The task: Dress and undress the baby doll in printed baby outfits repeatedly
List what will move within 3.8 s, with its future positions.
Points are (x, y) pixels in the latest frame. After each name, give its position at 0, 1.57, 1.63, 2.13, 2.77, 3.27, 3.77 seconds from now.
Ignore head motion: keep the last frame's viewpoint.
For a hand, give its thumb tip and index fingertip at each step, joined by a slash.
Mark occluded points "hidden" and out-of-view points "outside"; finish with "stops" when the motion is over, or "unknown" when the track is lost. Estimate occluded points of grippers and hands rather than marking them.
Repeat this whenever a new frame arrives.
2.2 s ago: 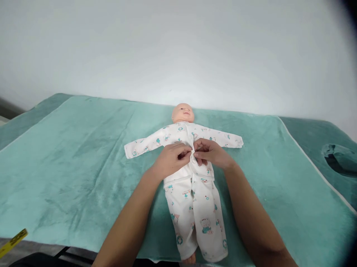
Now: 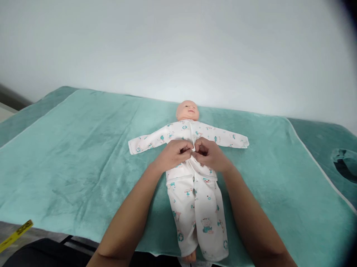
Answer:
printed baby shirt: (190, 145) (190, 145) (190, 145) (190, 145) (190, 148) (190, 147) (193, 154)
left hand: (187, 153)/(189, 156) (190, 153)/(189, 156) (189, 153)/(188, 156) (192, 150)/(192, 149) (157, 135)/(160, 135) (135, 150)/(135, 148) (156, 166)/(153, 156)
right hand: (193, 155)/(199, 153) (192, 153)/(197, 151) (192, 153)/(197, 151) (195, 149)/(197, 148) (223, 136)/(225, 132) (243, 144)/(243, 141) (226, 176)/(223, 164)

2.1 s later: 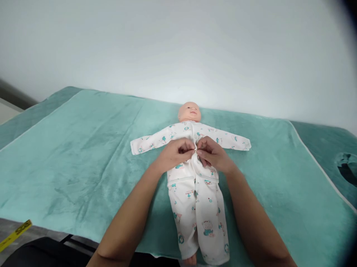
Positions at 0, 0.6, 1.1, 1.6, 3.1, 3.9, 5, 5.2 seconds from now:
printed baby shirt: (192, 146) (192, 149) (192, 148) (195, 155) (195, 155) (195, 155) (192, 148) (191, 146)
left hand: (194, 151)/(194, 150) (159, 136)/(162, 136) (137, 150)/(137, 148) (157, 166)/(155, 157) outside/(205, 264) outside (133, 153)/(132, 152) (131, 146)/(128, 148)
right hand: (197, 150)/(199, 150) (225, 138)/(227, 134) (245, 146)/(245, 143) (228, 178)/(225, 166) (212, 261)/(202, 252) outside (243, 160)/(237, 159) unknown

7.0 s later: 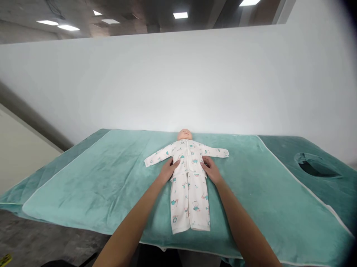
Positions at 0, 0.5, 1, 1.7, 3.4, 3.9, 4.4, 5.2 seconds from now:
bundle of white baby clothes: hidden hidden hidden hidden hidden hidden (185, 173) (238, 173)
right hand: (201, 162)/(201, 157) (203, 160)/(202, 156) (208, 159)/(207, 160) (211, 160)/(210, 167) (209, 160)/(208, 167) (195, 176)/(194, 169) (195, 187)/(202, 159) (229, 173)/(230, 163)

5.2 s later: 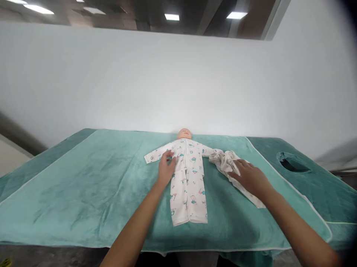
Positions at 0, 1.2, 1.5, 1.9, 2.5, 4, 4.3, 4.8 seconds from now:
left hand: (175, 156)/(172, 149) (182, 141)/(186, 137) (182, 146)/(187, 146) (186, 151)/(188, 147) (184, 149)/(190, 146) (186, 155)/(187, 155) stops
right hand: (228, 172)/(227, 163) (188, 137)/(189, 141) (184, 147)/(190, 151) (190, 150)/(193, 154) (190, 148)/(192, 151) (192, 157)/(194, 161) (193, 159)/(195, 161) (191, 154)/(191, 156)

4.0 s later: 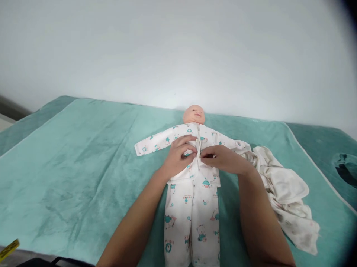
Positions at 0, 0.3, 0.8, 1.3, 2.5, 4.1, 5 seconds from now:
printed baby shirt: (194, 150) (193, 149) (194, 150) (194, 150) (194, 150) (192, 148) (171, 152)
left hand: (194, 153)/(196, 154) (195, 155)/(196, 156) (196, 153)/(197, 153) (194, 152)/(197, 153) (196, 152)/(197, 152) (167, 136)/(166, 130) (160, 136)/(162, 135)
right hand: (204, 159)/(206, 165) (205, 163)/(208, 166) (203, 152)/(203, 155) (201, 152)/(200, 155) (200, 155)/(199, 155) (209, 138)/(206, 132) (171, 139)/(171, 135)

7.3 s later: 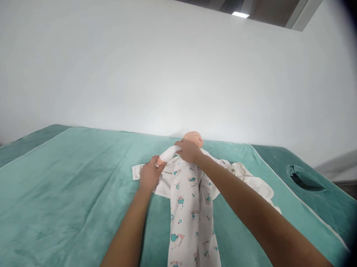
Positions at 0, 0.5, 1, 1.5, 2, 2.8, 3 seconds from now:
baby doll: (190, 182) (192, 181) (189, 181) (189, 184) (186, 183) (182, 182) (183, 181)
printed baby shirt: (166, 177) (166, 178) (163, 176) (160, 177) (212, 174) (209, 176) (208, 175)
left hand: (163, 163)/(159, 158) (157, 171)/(160, 162) (153, 160)/(153, 164) (142, 166)/(142, 168) unknown
right hand: (177, 151)/(175, 146) (179, 152)/(176, 148) (175, 154)/(174, 150) (190, 158)/(186, 152) (221, 164)/(218, 160) (215, 166)/(214, 161) (217, 164)/(215, 163)

